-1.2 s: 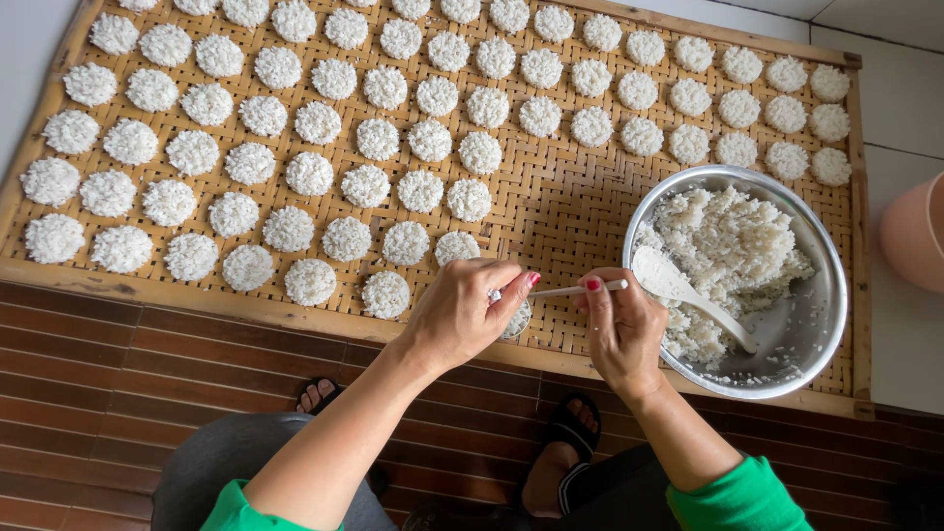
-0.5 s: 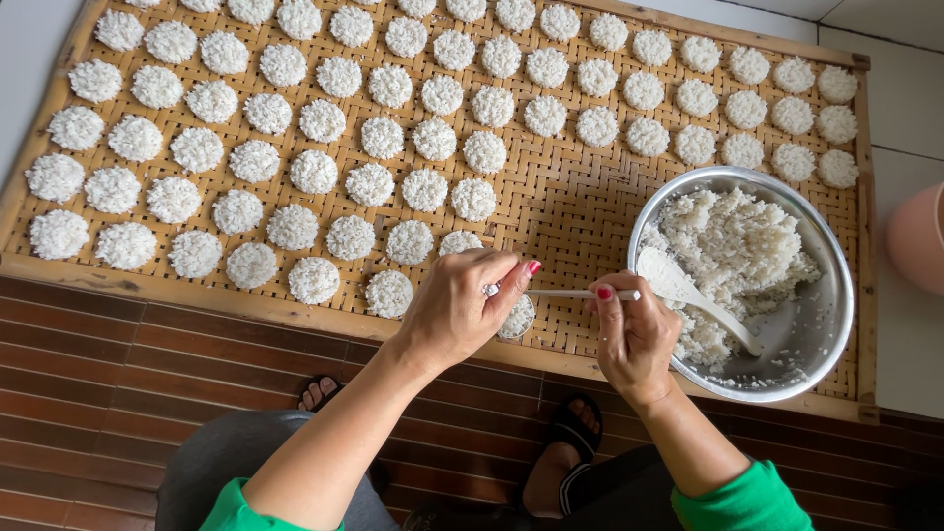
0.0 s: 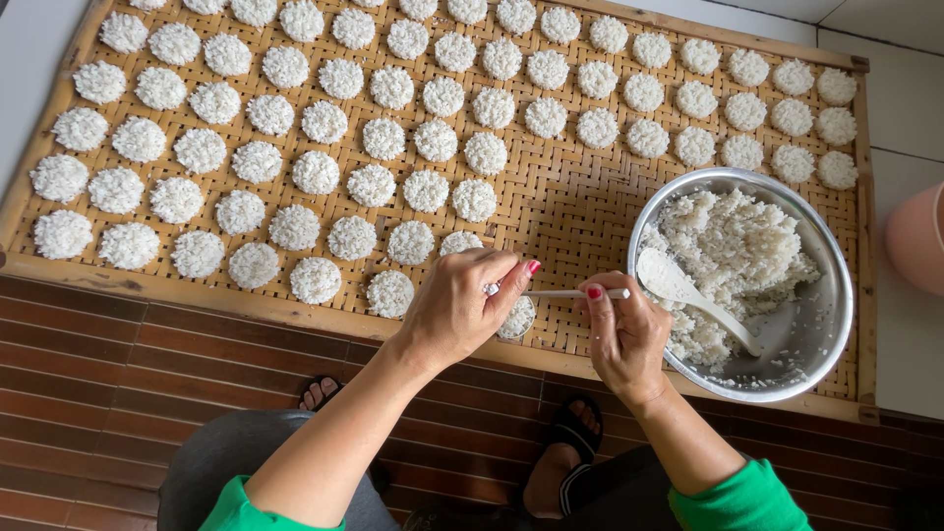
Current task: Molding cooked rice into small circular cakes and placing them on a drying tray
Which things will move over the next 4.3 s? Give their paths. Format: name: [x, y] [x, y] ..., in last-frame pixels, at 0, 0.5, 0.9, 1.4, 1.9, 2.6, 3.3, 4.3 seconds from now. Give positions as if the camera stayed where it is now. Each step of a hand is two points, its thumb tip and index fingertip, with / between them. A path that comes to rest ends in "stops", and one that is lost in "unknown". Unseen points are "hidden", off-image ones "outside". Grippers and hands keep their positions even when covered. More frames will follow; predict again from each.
right hand: [602, 282]/[582, 283] [594, 283]/[574, 284] [592, 282]/[573, 284] [591, 287]/[571, 292] [595, 282]/[575, 291] [595, 280]/[577, 291] [619, 272]/[597, 281] [590, 273]/[583, 277]

